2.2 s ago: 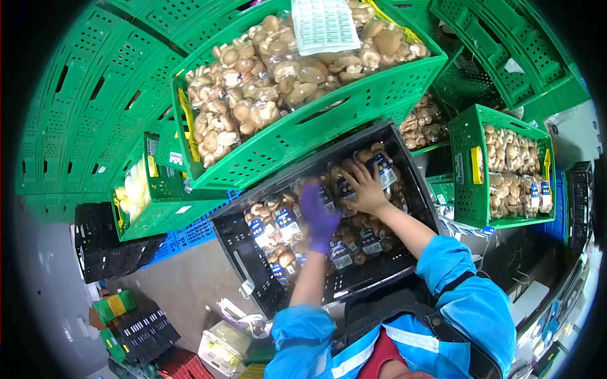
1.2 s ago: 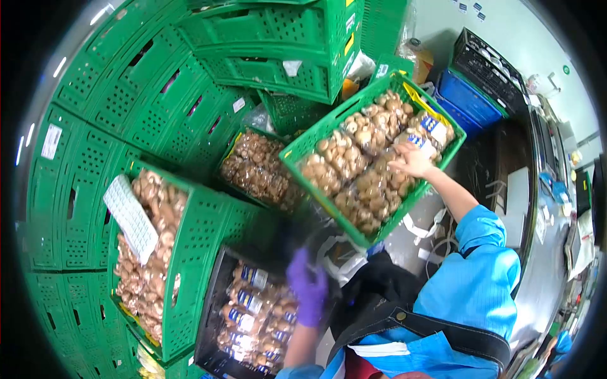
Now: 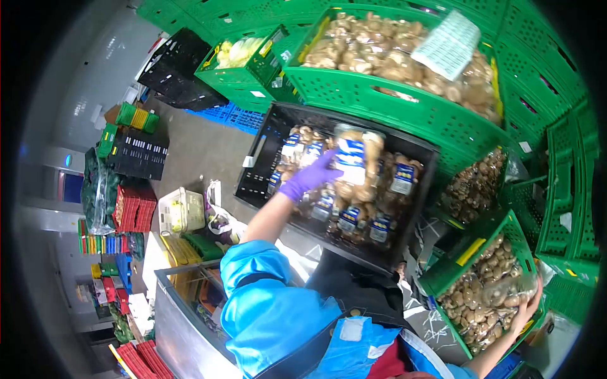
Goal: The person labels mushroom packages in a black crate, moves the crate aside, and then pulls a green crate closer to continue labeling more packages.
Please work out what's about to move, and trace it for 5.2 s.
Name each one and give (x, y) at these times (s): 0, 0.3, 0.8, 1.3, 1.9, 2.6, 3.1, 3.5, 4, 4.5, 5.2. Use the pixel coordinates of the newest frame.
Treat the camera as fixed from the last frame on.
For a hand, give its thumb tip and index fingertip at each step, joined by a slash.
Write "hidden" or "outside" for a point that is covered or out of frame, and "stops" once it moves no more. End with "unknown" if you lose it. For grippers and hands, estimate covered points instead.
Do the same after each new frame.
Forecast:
labeled mushroom package: (357, 163) (316, 140) (273, 133) (291, 139) stops
labeled mushroom package: (512, 290) (370, 194) (297, 147) (311, 144) (319, 146) stops
clear mushroom package: hidden hidden hidden hidden hidden (447, 287) (471, 270) (270, 185) (274, 176) stops
clear mushroom package: hidden hidden hidden hidden (489, 293) (467, 300) (500, 276) (296, 190) stops
clear mushroom package: hidden hidden hidden hidden (478, 312) (476, 314) (526, 297) (333, 199) (321, 201) stops
clear mushroom package: hidden hidden hidden hidden (491, 325) (486, 329) (526, 322) (366, 229) (343, 220) (349, 213) (349, 213)
left hand: (341, 174)/(343, 152) (308, 147)/(312, 138) (259, 156)/(272, 152) (282, 157)/(289, 157) (472, 309)/(484, 299) (482, 286)/(478, 283) (507, 248)/(505, 241) (300, 164)/(301, 163) (295, 167)/(301, 162) (392, 260)/(411, 245) (405, 257)/(414, 242)
right hand: (523, 295)/(539, 278) (379, 181)/(384, 155) (277, 120)/(289, 123) (307, 151)/(312, 134) (488, 303)/(496, 300) (495, 302)/(493, 306) (547, 300)/(544, 304) (347, 175)/(360, 186) (327, 176)/(335, 178) (488, 300)/(495, 302) (499, 336)/(507, 333)

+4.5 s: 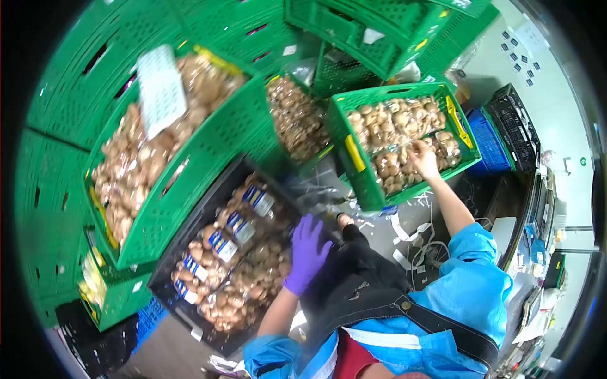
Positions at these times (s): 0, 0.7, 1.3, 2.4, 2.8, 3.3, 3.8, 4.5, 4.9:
clear mushroom package: (448, 152) (448, 142) (291, 236) stops
white label backing strip: (196, 333) (196, 333) (196, 333) (196, 333) (196, 333) (166, 366) (191, 319) (197, 316) hidden
strip of blue labels: (377, 217) (377, 217) (377, 217) (377, 217) (377, 217) (377, 217) (378, 216) (378, 215) (389, 221)
left hand: (329, 244)/(321, 222) (332, 229)/(320, 216) (295, 271)/(277, 258) (149, 293)/(139, 288) (182, 330)/(170, 318) (167, 374)/(166, 367) (197, 335)/(188, 333) (203, 327)/(174, 304) (290, 292)/(277, 271)
right hand: (408, 150)/(413, 142) (448, 138)/(449, 127) (283, 253)/(294, 227) (211, 194)/(212, 174) (307, 224)/(303, 216) (239, 283)/(230, 272) (251, 326)/(241, 315) (381, 226)/(386, 227) (388, 222)/(388, 224)

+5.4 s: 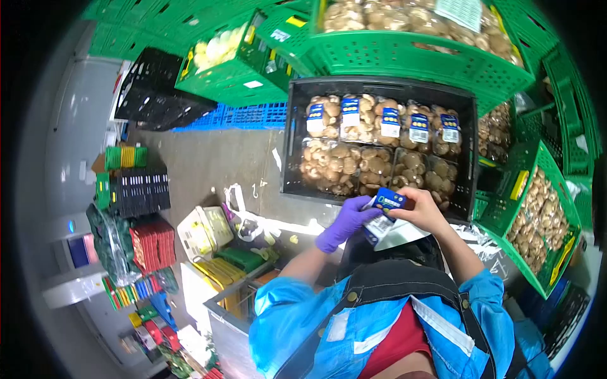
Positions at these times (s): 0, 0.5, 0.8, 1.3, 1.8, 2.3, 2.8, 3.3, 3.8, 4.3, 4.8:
strip of blue labels: (391, 226) (308, 234) (303, 223) (320, 207) (323, 208) (316, 219) (331, 202) (344, 211) (339, 216) (367, 208) (393, 242)
blue and white label: (387, 202) (315, 166) (308, 166) stops
blue and white label: hidden hidden hidden (337, 209) (336, 203) (343, 170) (332, 171) stops
blue and white label: hidden hidden hidden hidden hidden (316, 212) (331, 197) (346, 207) (367, 173) stops
blue and white label: hidden hidden hidden hidden hidden hidden hidden hidden (341, 211) (371, 207) (408, 181)
left hand: (380, 212)/(380, 208) (300, 236)/(302, 232) (287, 221)/(289, 212) (315, 197)/(306, 205) (324, 205)/(322, 184) (307, 225)/(306, 224) (322, 206)/(316, 210) (341, 210)/(345, 200) (337, 222)/(341, 221) (361, 198)/(357, 185) (383, 246)/(372, 245)
right hand: (391, 212)/(393, 205) (308, 162)/(312, 158) (304, 163)/(307, 147) (326, 215)/(327, 206) (328, 196)/(333, 194) (339, 163)/(342, 161) (326, 164)/(328, 158) (349, 202)/(354, 194) (373, 181)/(371, 158) (375, 209)/(375, 204) (408, 182)/(413, 168)

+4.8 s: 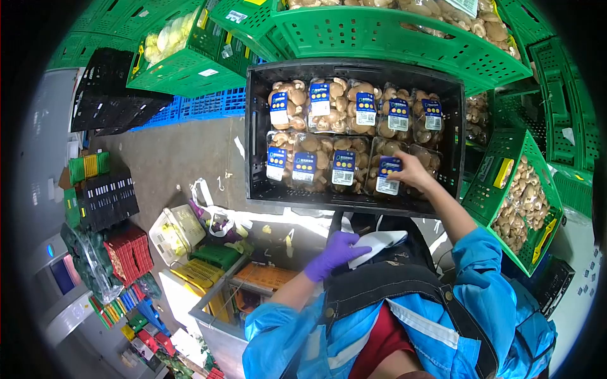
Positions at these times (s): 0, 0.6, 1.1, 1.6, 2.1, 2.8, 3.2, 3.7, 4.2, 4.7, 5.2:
strip of blue labels: (377, 244) (370, 210) (415, 207) (435, 231) (412, 251) (458, 226) (500, 248) (506, 249) (493, 245) (519, 240) (504, 243)
blue and white label: hidden hidden (415, 205) (453, 195) (422, 174) stops
blue and white label: hidden hidden hidden hidden hidden hidden (500, 243) (519, 235) (484, 199) stops
blue and white label: hidden hidden hidden hidden hidden hidden hidden hidden (495, 243) (522, 240) (499, 210)
left hand: (367, 251)/(355, 250) (356, 208)/(352, 208) (415, 227)/(416, 197) (421, 254)/(411, 252) (407, 258)/(402, 254) (445, 224)/(439, 212) (502, 245)/(506, 236) (500, 257)/(495, 251) (494, 251)/(489, 248) (519, 247)/(520, 232) (503, 252)/(496, 251)
right hand: (389, 177)/(394, 161) (395, 211)/(383, 181) (418, 216)/(419, 205) (459, 190)/(461, 190) (424, 181)/(428, 159) (470, 242)/(474, 212) (502, 245)/(500, 243) (527, 231)/(526, 226) (488, 199)/(495, 182) (523, 242)/(523, 238) (495, 215)/(503, 198)

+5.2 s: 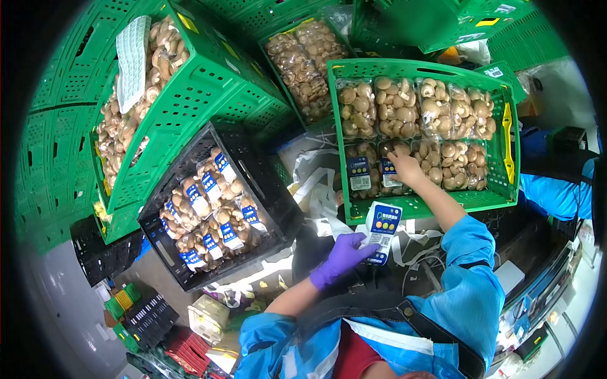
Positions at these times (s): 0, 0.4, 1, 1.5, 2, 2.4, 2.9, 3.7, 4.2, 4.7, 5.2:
strip of blue labels: (381, 231) (384, 235) (394, 180) (379, 176) (407, 167) (408, 181) (433, 177) (445, 179) (459, 244) (454, 198) (447, 177)
blue and white label: (383, 225) (393, 224) (394, 169) (356, 104) stops
blue and white label: hidden hidden hidden (377, 169) (406, 146) (393, 106) stops
blue and white label: hidden hidden hidden hidden hidden (404, 178) (423, 168) (436, 104) stops
blue and white label: hidden hidden hidden hidden hidden hidden hidden (436, 180) (441, 227) (445, 185) (463, 124)
left hand: (378, 247)/(373, 246) (383, 234)/(375, 220) (390, 170)/(387, 164) (389, 184)/(386, 179) (411, 155)/(404, 146) (412, 186)/(408, 184) (434, 151)/(417, 124) (446, 198)/(448, 190) (458, 253)/(445, 182) (458, 181)/(454, 177) (450, 181)/(444, 179)
right hand: (392, 179)/(389, 153) (395, 230)/(401, 224) (404, 160)/(406, 152) (365, 101)/(358, 69) (412, 142)/(414, 132) (391, 104)/(392, 89) (446, 157)/(446, 155) (442, 109)/(448, 84) (457, 252)/(465, 239) (472, 184)/(480, 181) (473, 122)/(472, 109)

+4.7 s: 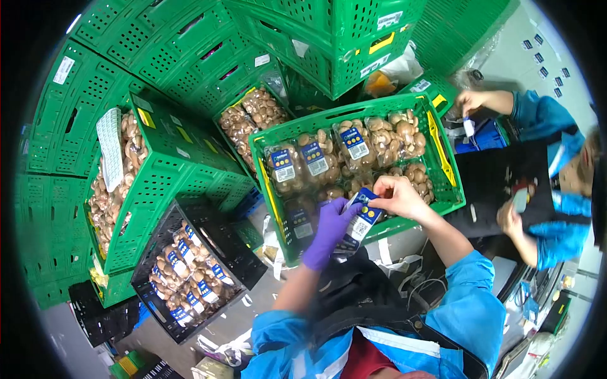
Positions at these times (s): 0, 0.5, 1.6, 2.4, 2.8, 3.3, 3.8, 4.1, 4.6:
strip of blue labels: (358, 223) (367, 205) (344, 251) (354, 252) (297, 293) (291, 275) (292, 272) (265, 294) hidden
blue and white label: (363, 213) (386, 151) (386, 134) (386, 134) (386, 134) (386, 134) (386, 134) hidden hidden
left hand: (360, 207)/(358, 205) (369, 208)/(366, 208) (343, 266)/(342, 256) (357, 254)/(357, 247) (297, 292)/(295, 282) (289, 267)/(295, 266) (291, 268)/(292, 267) (233, 327)/(230, 318) (185, 352)/(185, 351)
right hand: (373, 205)/(379, 200) (386, 146)/(383, 134) (347, 219)/(345, 213) (361, 246)/(361, 237) (298, 290)/(298, 282) (299, 278)/(296, 264) (303, 279)/(289, 264) (266, 284)/(264, 276) (190, 363)/(187, 361)

